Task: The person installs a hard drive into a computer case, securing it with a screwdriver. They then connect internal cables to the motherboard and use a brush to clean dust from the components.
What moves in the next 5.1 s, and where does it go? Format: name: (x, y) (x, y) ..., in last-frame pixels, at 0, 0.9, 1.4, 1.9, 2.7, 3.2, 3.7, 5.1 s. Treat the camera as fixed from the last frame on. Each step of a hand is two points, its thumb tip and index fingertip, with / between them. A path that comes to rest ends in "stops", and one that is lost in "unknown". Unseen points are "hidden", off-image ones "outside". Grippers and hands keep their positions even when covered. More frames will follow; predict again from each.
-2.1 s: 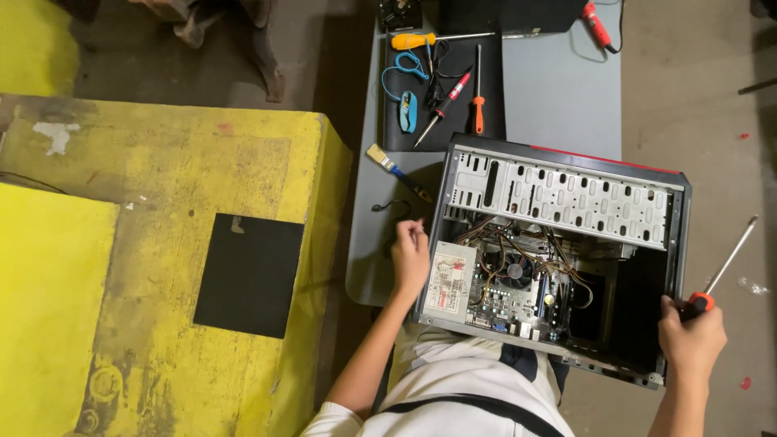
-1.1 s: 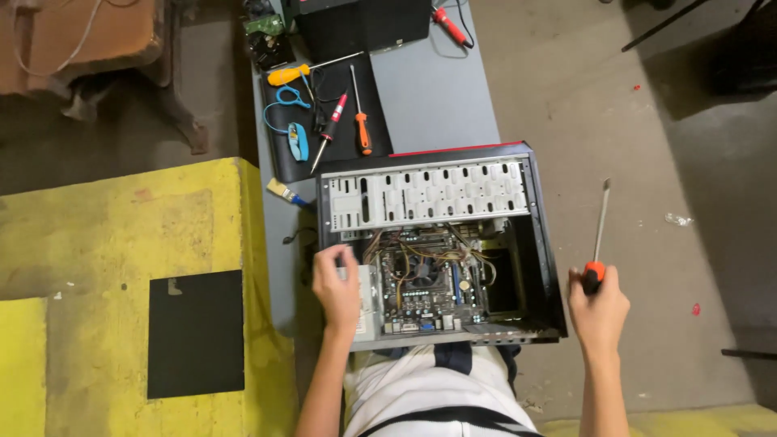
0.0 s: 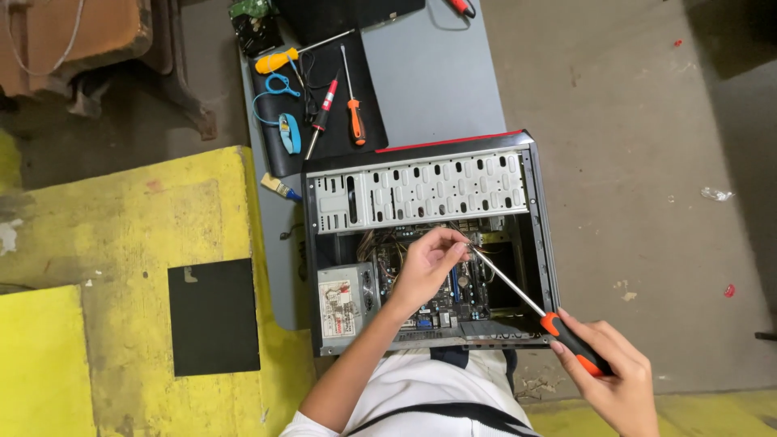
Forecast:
long screwdriver with orange and black handle: (540, 312) (539, 316) (538, 317) (541, 328) (524, 322) (524, 320) (526, 320) (584, 304)
small metal screw: (470, 245) (466, 250) (464, 252) (467, 260) (464, 246) (462, 246) (464, 245) (551, 216)
left hand: (464, 251)/(466, 242) (456, 250)/(462, 243) (457, 254)/(463, 247) (464, 262)/(469, 257) (470, 256)/(475, 249) (469, 259)/(476, 249) (470, 258)/(479, 245) (512, 224)/(494, 193)
right hand: (555, 347)/(562, 316) (554, 351)/(559, 319) (555, 352)/(557, 321) (562, 358)/(561, 329) (533, 358)/(538, 326) (531, 354)/(537, 323) (532, 353)/(539, 321) (582, 339)/(598, 313)

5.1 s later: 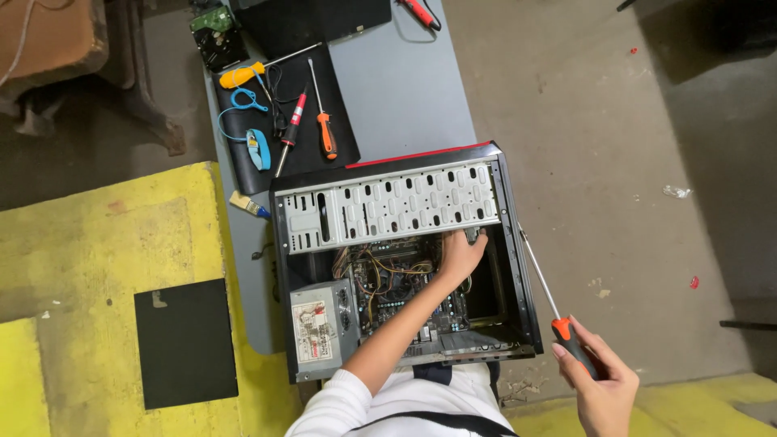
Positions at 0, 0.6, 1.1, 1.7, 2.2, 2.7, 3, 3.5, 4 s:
long screwdriver with orange and black handle: (556, 313) (544, 311) (569, 282) (564, 247) (533, 213) (512, 208) (511, 205) (510, 204) (500, 193)
small metal screw: (520, 227) (506, 233) (509, 210) (490, 201) (477, 200) (465, 203) stops
left hand: (484, 234)/(465, 204) (479, 239)/(466, 225) (482, 240)/(463, 215) (483, 239)/(464, 209) (483, 240)/(464, 214) (481, 240)/(473, 245) (479, 238)/(461, 201) (480, 241)/(475, 239) (483, 241)/(473, 249)
right hand: (555, 349)/(570, 321) (544, 346)/(557, 317) (576, 319)/(589, 288) (593, 283)/(588, 250) (565, 224)/(549, 212) (547, 214)/(525, 209) (548, 210)/(528, 209) (542, 208)/(526, 208) (506, 196)/(513, 177)

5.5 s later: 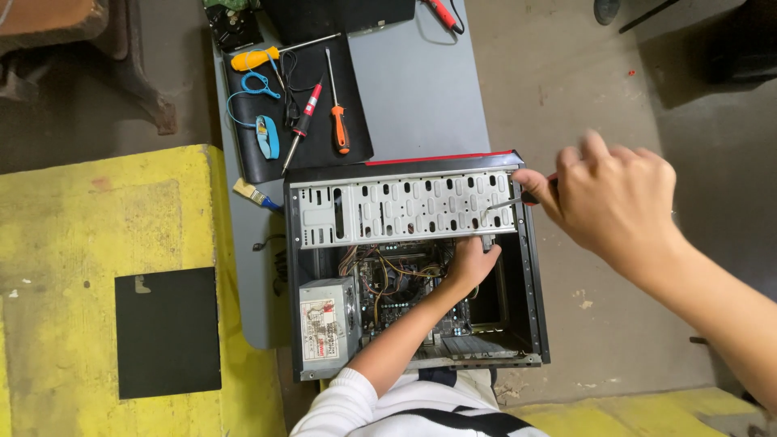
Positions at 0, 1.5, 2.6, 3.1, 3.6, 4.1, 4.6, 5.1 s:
left hand: (493, 247)/(482, 217) (497, 247)/(481, 258) (496, 246)/(482, 256) (497, 247)/(482, 257) (496, 246)/(486, 235) (495, 248)/(485, 225) (495, 248)/(484, 257) (496, 249)/(482, 258)
right hand: (512, 175)/(584, 191) (540, 203)/(529, 197) (550, 211)/(521, 178) (515, 176)/(593, 205) (548, 182)/(540, 170) (500, 190)/(569, 194) (534, 203)/(547, 180) (522, 182)/(547, 183)

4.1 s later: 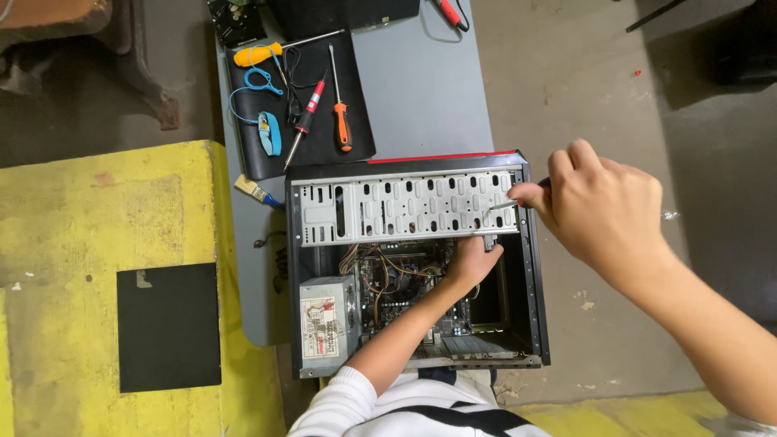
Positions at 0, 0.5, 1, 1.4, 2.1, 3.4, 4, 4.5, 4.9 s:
long screwdriver with orange and black handle: (524, 199) (525, 195) (526, 200) (534, 204) (520, 201) (522, 200) (630, 234) (618, 263) (302, 350)
left hand: (497, 248)/(487, 224) (497, 248)/(486, 256) (498, 249)/(484, 257) (499, 249)/(485, 259) (497, 247)/(486, 252) (494, 249)/(484, 254) (493, 250)/(480, 261) (486, 327)/(470, 284) (337, 361)/(356, 349)
right hand: (503, 190)/(573, 194) (537, 203)/(551, 180) (526, 182)/(551, 183) (570, 215)/(563, 196) (535, 207)/(526, 196) (525, 200)/(533, 181) (742, 272)/(738, 228) (754, 326)/(717, 287) (370, 393)/(379, 376)

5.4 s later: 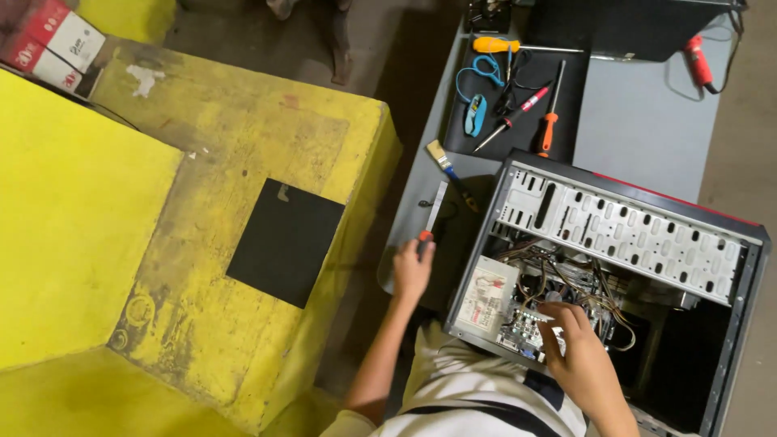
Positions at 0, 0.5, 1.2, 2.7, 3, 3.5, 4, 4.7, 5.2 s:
long screwdriver with orange and black handle: (427, 231) (455, 255) (455, 255) hidden hidden hidden hidden hidden hidden
black data cable: (442, 218) (442, 218) (442, 226) (539, 328) (601, 327) (577, 324) (636, 301) (650, 306) hidden
bundle of coloured power cables with white connectors: (597, 303) (597, 303) (597, 303) (614, 307) (634, 315) (593, 320) (587, 328) (594, 327) (587, 326)
left hand: (431, 244)/(421, 244) (450, 268)/(446, 249) (446, 240)/(437, 224) (525, 322)/(572, 324) (585, 324)/(633, 304) (573, 325)/(596, 329) (644, 292)/(663, 288) (675, 297)/(673, 287) (679, 289)/(684, 292)
right hand: (542, 329)/(538, 313) (523, 337)/(525, 326) (535, 349)/(542, 367) (594, 319)/(603, 301) (604, 342)/(618, 299) (645, 316)/(621, 323) (627, 305)/(618, 308) (624, 309)/(624, 306) (612, 310)/(619, 305)

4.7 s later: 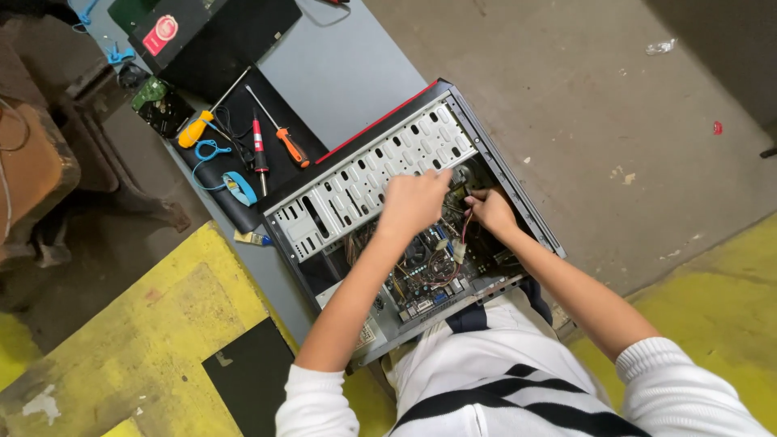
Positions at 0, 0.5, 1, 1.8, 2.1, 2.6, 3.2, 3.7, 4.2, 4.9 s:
left hand: (446, 190)/(440, 183) (450, 174)/(451, 177) (450, 167)/(454, 174) (456, 175)/(453, 174) (455, 182)/(454, 172) stops

